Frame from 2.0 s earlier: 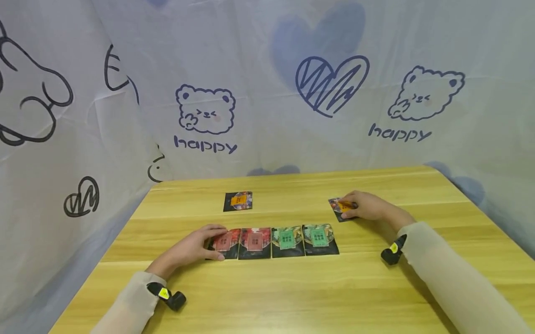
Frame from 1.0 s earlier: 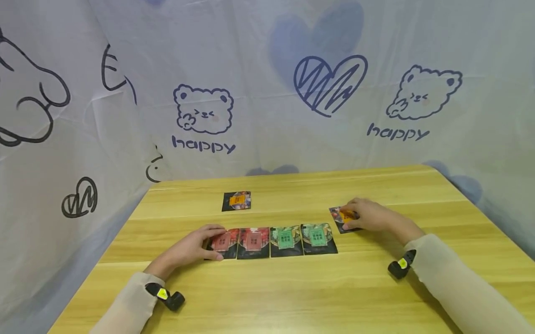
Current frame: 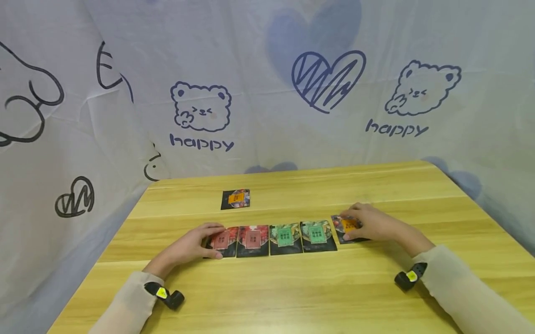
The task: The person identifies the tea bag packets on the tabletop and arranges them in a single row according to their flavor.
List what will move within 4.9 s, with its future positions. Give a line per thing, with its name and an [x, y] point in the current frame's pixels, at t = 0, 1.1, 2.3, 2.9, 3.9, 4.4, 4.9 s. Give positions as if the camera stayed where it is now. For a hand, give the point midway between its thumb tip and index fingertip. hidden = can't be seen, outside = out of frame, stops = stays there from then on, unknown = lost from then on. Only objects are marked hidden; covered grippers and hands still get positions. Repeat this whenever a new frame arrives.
right hand: [335, 222] [334, 227] [333, 227] [334, 226] [297, 212] [273, 206] [254, 201]

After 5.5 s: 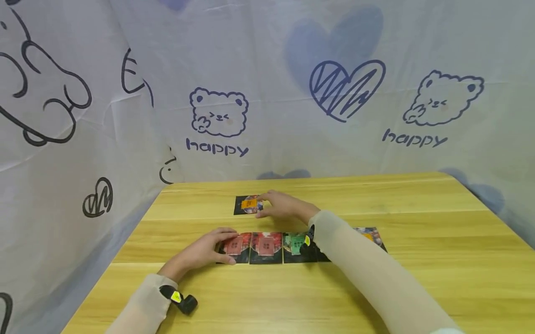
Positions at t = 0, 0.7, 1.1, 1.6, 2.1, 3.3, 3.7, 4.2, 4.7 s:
black tea packet with orange label: [248, 204] [249, 205] [248, 205] [250, 208] [249, 210] [253, 213] [257, 214] [258, 214] [268, 215]
right hand: [254, 205] [244, 207] [244, 206] [249, 203] [246, 207] [251, 210] [252, 212] [254, 212] [262, 213]

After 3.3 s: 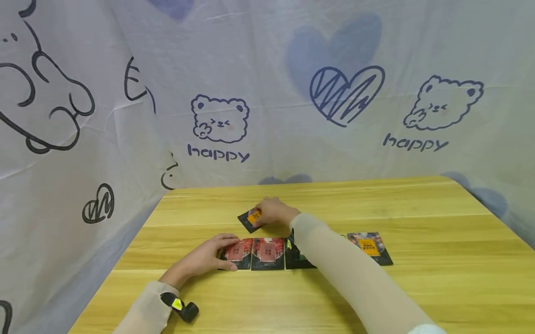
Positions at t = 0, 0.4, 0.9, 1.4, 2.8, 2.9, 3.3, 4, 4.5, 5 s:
black tea packet with orange label: [254, 218] [258, 219] [260, 219] [269, 220] [299, 217] [302, 217] [314, 217] [330, 217] [340, 218] [351, 219]
right hand: [252, 215] [253, 217] [255, 217] [263, 218] [292, 215] [294, 215] [304, 214] [319, 214] [326, 215] [337, 216]

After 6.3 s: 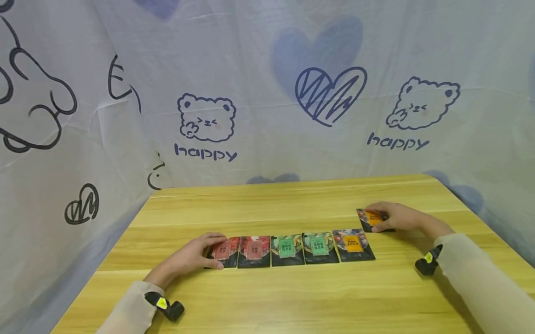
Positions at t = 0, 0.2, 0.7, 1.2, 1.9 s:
black tea packet with orange label: [375, 220] [379, 223] [387, 231] [388, 237] hidden
right hand: [360, 216] [363, 219] [370, 227] [371, 233] unknown

